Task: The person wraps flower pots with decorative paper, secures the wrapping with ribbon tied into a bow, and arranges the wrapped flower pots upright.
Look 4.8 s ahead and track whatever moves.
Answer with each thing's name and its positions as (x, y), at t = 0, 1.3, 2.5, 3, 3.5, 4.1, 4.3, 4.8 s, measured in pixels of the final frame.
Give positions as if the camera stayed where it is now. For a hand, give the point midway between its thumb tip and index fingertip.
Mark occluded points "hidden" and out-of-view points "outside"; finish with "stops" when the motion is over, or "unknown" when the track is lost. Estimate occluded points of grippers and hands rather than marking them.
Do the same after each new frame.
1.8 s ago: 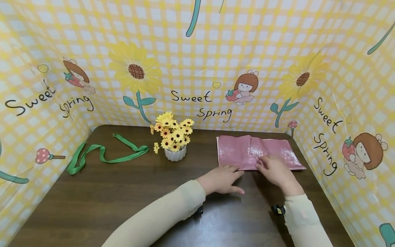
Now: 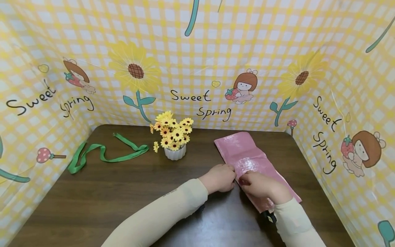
pink wrapping paper: (254, 167) (249, 175) (251, 176) (254, 179) (250, 177) (235, 175) stops
left hand: (224, 180) (219, 178) (224, 169) (258, 156) (246, 147) (209, 149) (200, 158) (192, 168)
right hand: (234, 183) (262, 174) unknown

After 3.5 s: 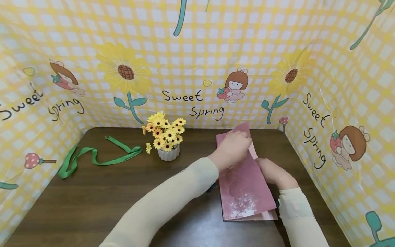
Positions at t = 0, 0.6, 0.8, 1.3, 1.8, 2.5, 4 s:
pink wrapping paper: (243, 175) (229, 173) (225, 172) (227, 174) (227, 173) (227, 173) (224, 174)
left hand: (238, 145) (202, 149) (193, 157) (186, 168) (186, 170) (188, 166) (161, 146)
right hand: (243, 171) (242, 171) (245, 171) (251, 172) stops

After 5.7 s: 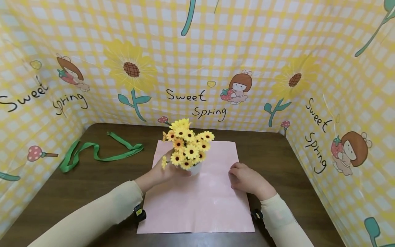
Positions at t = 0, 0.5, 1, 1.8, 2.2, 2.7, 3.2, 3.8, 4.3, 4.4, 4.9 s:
white pot of yellow flowers: (188, 152) (198, 159) (200, 161) (199, 162) (199, 162) (207, 159) (217, 158) (224, 161) (238, 158) (239, 157) (250, 166)
left hand: (184, 158) (192, 165) (194, 166) (194, 167) (191, 168) (192, 167) (196, 166) (202, 166) (205, 168) (206, 168) (210, 169)
right hand: (224, 179) (222, 180) (222, 180) (222, 180) (222, 179) (222, 179) (222, 179) (215, 204) (201, 166) (206, 167) (213, 169)

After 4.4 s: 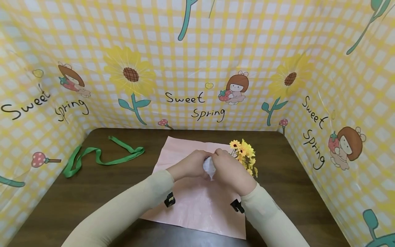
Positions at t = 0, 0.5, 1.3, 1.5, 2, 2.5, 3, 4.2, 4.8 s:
pink wrapping paper: (196, 184) (196, 184) (196, 184) (196, 184) (196, 184) (196, 184) (194, 184) (182, 184) (183, 187)
white pot of yellow flowers: (239, 156) (250, 164) (251, 166) (251, 166) (251, 165) (250, 164) (249, 164) (234, 161) (227, 161)
left hand: (206, 168) (211, 169) (213, 165) (211, 162) (164, 159) (144, 167) (150, 174) (150, 158) (175, 151)
right hand: (206, 167) (213, 169) (212, 169) (213, 168) (215, 169) (214, 169) (214, 170) (198, 170) (191, 170)

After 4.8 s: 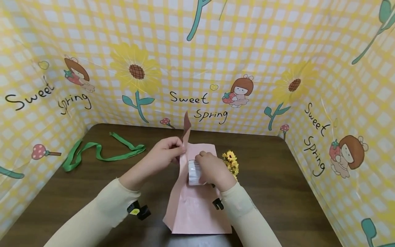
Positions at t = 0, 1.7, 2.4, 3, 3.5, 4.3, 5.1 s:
pink wrapping paper: (185, 187) (200, 179) (202, 178) (205, 178) (204, 180) (208, 174) (199, 164)
white pot of yellow flowers: (228, 163) (230, 162) (231, 171) (232, 174) (232, 176) (213, 144) (191, 141)
left hand: (178, 151) (190, 160) (191, 165) (192, 165) (192, 168) (193, 168) (188, 170)
right hand: (192, 170) (191, 163) (204, 159) (220, 169) (219, 168) (220, 164) (193, 168)

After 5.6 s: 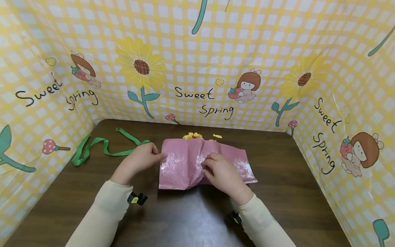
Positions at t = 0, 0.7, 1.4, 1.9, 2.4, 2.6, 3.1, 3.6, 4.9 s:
left hand: (158, 157) (154, 175) (151, 159) (196, 170) (194, 170) (195, 170) (195, 170) (196, 170) (198, 172)
right hand: (196, 167) (194, 167) (194, 167) (197, 166) (239, 157) (240, 162) (245, 159) (233, 147) (199, 165)

